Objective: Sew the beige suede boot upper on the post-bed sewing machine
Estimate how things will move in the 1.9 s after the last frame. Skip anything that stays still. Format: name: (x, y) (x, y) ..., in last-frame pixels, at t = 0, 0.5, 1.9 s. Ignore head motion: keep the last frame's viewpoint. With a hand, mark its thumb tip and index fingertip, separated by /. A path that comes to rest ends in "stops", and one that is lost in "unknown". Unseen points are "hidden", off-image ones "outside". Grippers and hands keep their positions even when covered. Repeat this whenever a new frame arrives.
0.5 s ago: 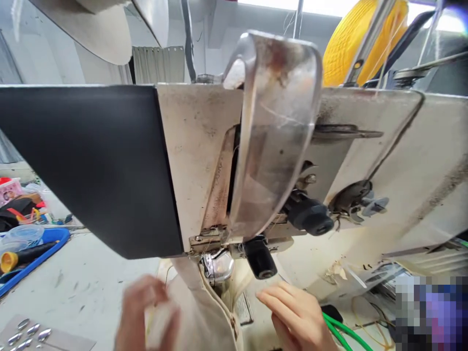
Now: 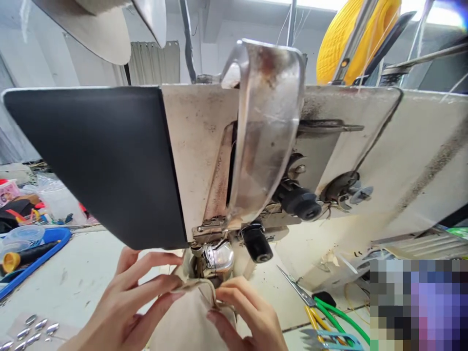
beige suede boot upper: (192, 314) (195, 324) (203, 332)
left hand: (163, 287)/(179, 293) (167, 299)/(177, 311) (195, 300)/(207, 302)
right hand: (213, 314)/(213, 304) (216, 310)/(206, 317) (217, 314)/(213, 293)

